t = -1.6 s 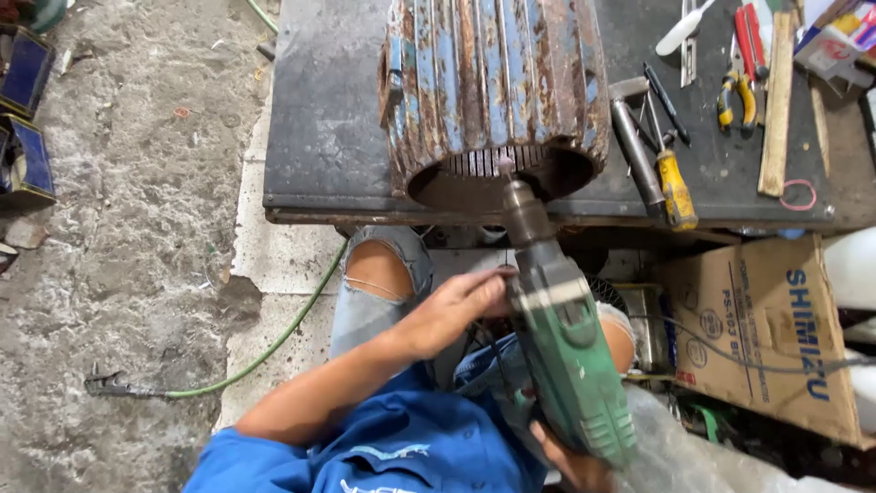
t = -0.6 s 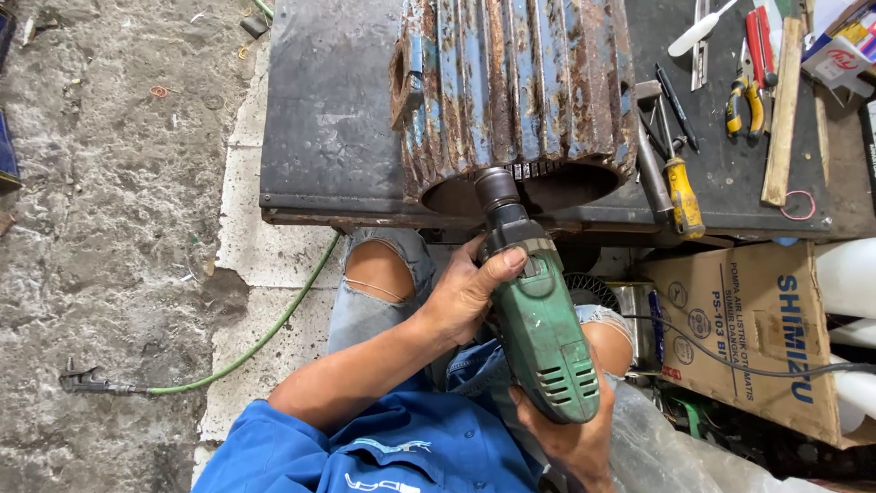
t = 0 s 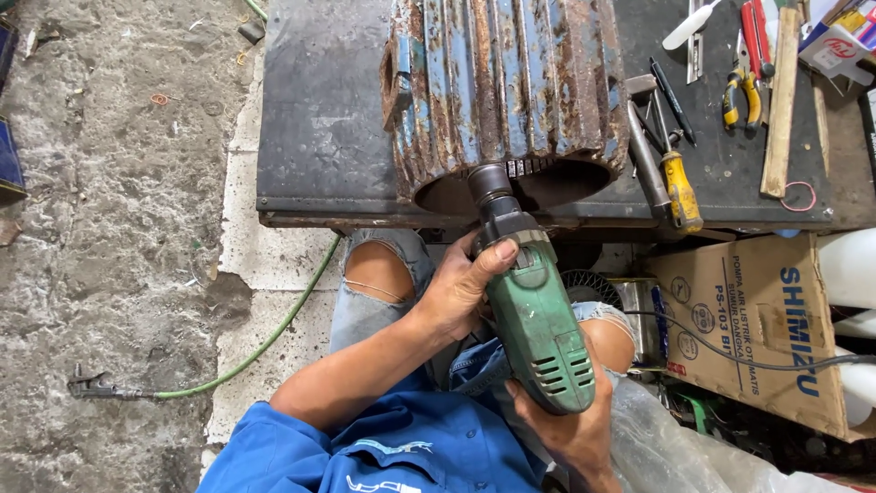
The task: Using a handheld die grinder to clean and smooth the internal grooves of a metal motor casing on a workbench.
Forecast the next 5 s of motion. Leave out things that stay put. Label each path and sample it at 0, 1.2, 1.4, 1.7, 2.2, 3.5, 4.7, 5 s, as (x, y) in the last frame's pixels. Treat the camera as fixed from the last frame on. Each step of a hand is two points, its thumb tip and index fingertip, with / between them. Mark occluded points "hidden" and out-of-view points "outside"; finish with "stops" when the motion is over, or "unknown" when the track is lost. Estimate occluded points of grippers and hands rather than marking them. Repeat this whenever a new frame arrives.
green electric drill with grinding bit: (526, 299) (526, 295) (521, 293) (518, 292) (515, 292) (514, 284) (515, 288) (513, 291)
left hand: (512, 247)/(520, 235) (506, 243)/(517, 233) (501, 240)/(520, 226) (499, 237)/(520, 224) (494, 239)/(519, 217) (490, 232)/(516, 205) stops
right hand: (509, 385)/(544, 333) (509, 378)/(553, 305) (505, 378)/(556, 303) (503, 375)/(557, 299) stops

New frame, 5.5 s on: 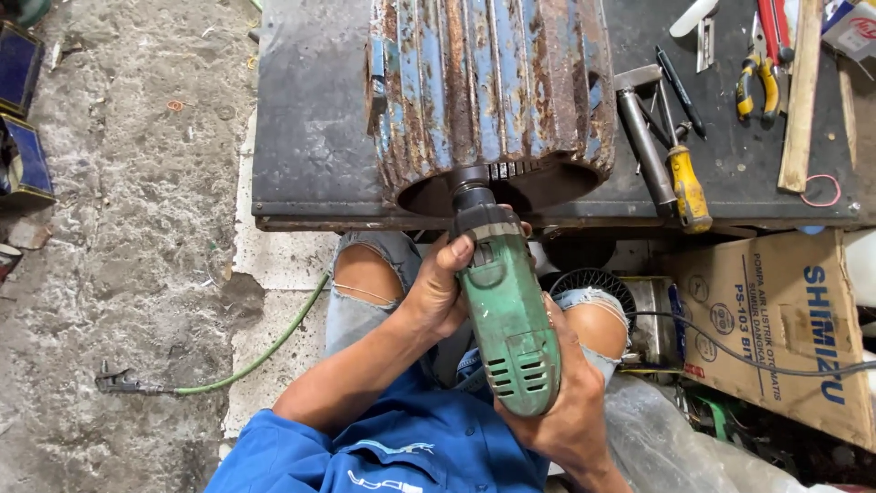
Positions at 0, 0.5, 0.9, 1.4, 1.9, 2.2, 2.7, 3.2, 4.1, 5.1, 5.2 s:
left hand: (470, 242)/(509, 215) (471, 237)/(512, 211) (465, 239)/(509, 208) (463, 235)/(512, 201) (466, 238)/(511, 205) (468, 255)/(510, 224) (457, 256)/(507, 221) (465, 250)/(508, 219) (456, 254)/(508, 217) (472, 261)/(507, 229) (472, 255)/(509, 228)
right hand: (493, 391)/(552, 296) (491, 386)/(553, 295) (493, 391)/(554, 292) (497, 387)/(553, 284) (495, 390)/(556, 289) (495, 412)/(556, 309) (492, 403)/(551, 311) (491, 404)/(553, 305) (496, 398)/(553, 307) (491, 401)/(555, 313) (493, 394)/(553, 310)

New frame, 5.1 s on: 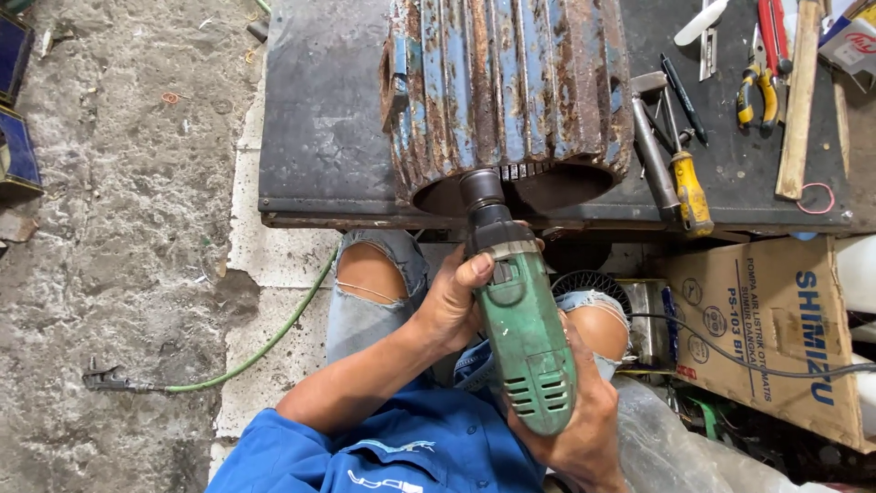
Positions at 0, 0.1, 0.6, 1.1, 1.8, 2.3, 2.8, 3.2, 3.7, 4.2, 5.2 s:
green electric drill with grinding bit: (517, 312) (519, 309) (520, 305) (525, 328) (527, 321) (517, 320) (513, 313) (513, 311) (512, 318) (513, 307) (513, 303)
left hand: (492, 261)/(523, 230) (492, 255)/(524, 229) (493, 251)/(522, 224) (500, 282)/(532, 247) (502, 270)/(530, 257) (489, 268)/(524, 248) (487, 263)/(523, 236) (487, 260)/(523, 230) (484, 273)/(522, 244) (488, 255)/(522, 229) (488, 253)/(522, 226)
right hand: (504, 400)/(568, 314) (506, 393)/(566, 311) (510, 392)/(572, 308) (520, 426)/(579, 336) (511, 412)/(576, 338) (499, 407)/(566, 329) (495, 399)/(563, 321) (498, 397)/(564, 320) (504, 418)/(568, 328) (500, 395)/(566, 314) (502, 393)/(570, 309)

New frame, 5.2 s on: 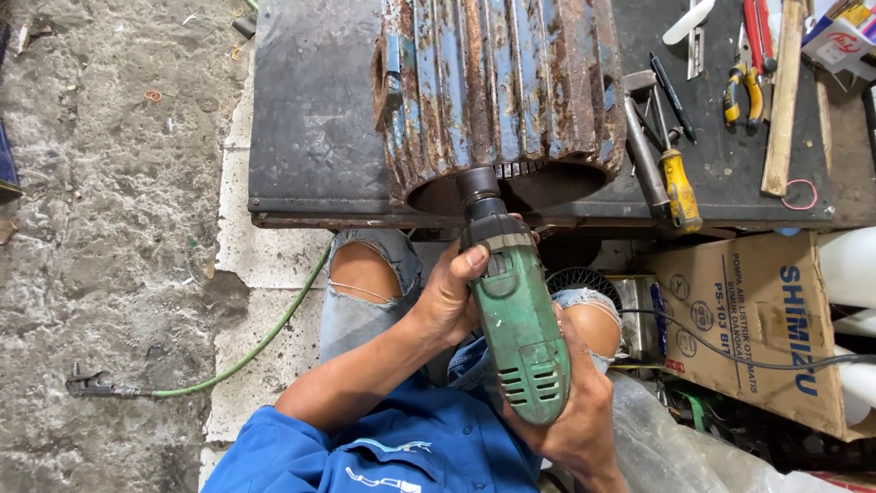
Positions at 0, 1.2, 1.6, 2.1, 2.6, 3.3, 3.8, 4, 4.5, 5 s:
green electric drill with grinding bit: (511, 303) (511, 317) (513, 318) (510, 320) (527, 316) (525, 336) (518, 337) (533, 340) (516, 338) (521, 322)
left hand: (486, 254)/(518, 226) (483, 269)/(519, 237) (488, 269)/(526, 244) (482, 272)/(521, 245) (503, 260)/(546, 245) (499, 281)/(556, 268) (497, 285)/(549, 273) (511, 285)/(559, 263) (493, 287)/(541, 264) (500, 267)/(540, 257)
right hand: (500, 392)/(566, 308) (500, 410)/(564, 324) (503, 412)/(568, 327) (500, 419)/(565, 329) (504, 410)/(580, 333) (490, 421)/(581, 361) (490, 422)/(573, 360) (493, 415)/(583, 366) (486, 424)/(568, 361) (487, 407)/(575, 352)

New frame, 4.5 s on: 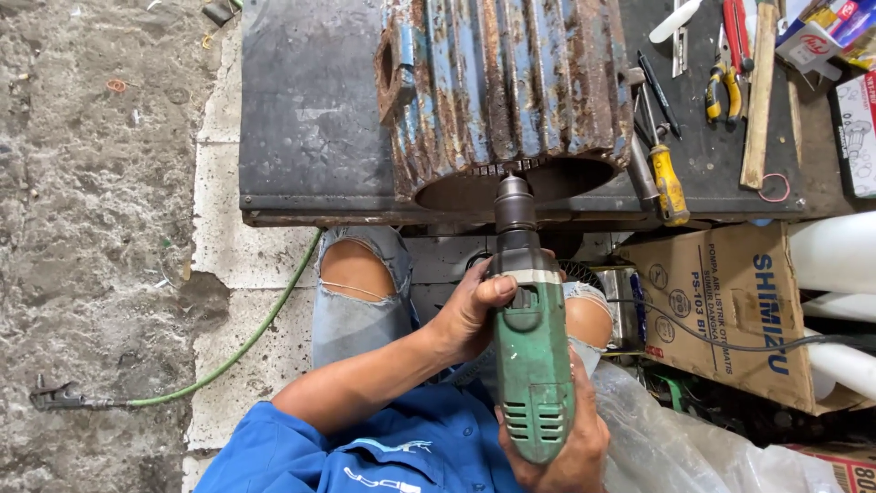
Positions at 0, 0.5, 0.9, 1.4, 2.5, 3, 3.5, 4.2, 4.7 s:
green electric drill with grinding bit: (530, 333) (535, 316) (537, 301) (532, 293) (527, 305) (530, 307) (523, 300) (527, 301) (520, 306)
left hand: (513, 283)/(552, 259) (519, 263)/(552, 252) (519, 240)/(552, 242) (514, 233)/(549, 231) (506, 216)/(569, 256) (505, 220)/(568, 245) (496, 214)/(557, 235) (501, 214)/(566, 251) (490, 223)/(546, 233)
right hand: (499, 417)/(578, 353) (501, 401)/(585, 344) (496, 384)/(585, 331) (495, 379)/(576, 314) (492, 398)/(583, 330) (498, 402)/(584, 331) (492, 395)/(577, 321) (497, 398)/(579, 320) (494, 403)/(574, 325)

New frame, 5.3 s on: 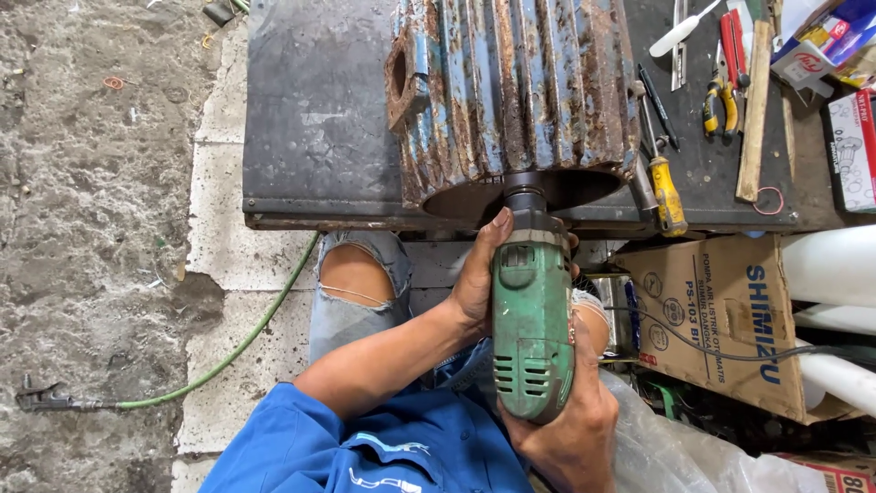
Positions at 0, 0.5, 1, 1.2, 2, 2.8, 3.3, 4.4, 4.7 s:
green electric drill with grinding bit: (531, 297) (537, 296) (533, 300) (524, 312) (530, 316) (532, 321) (534, 306) (545, 325) (544, 318)
left hand: (507, 213)/(565, 235) (512, 214)/(568, 229) (513, 220)/(561, 230) (497, 231)/(551, 237) (505, 234)/(558, 244) (507, 238)/(562, 254) (508, 224)/(563, 240) (524, 243)/(574, 266) (517, 234)/(565, 255)
right hand: (498, 394)/(584, 316) (502, 388)/(592, 313) (500, 398)/(585, 322) (505, 408)/(582, 333) (506, 411)/(586, 338) (505, 418)/(586, 339) (503, 401)/(587, 324) (509, 411)/(594, 345) (513, 409)/(593, 337)

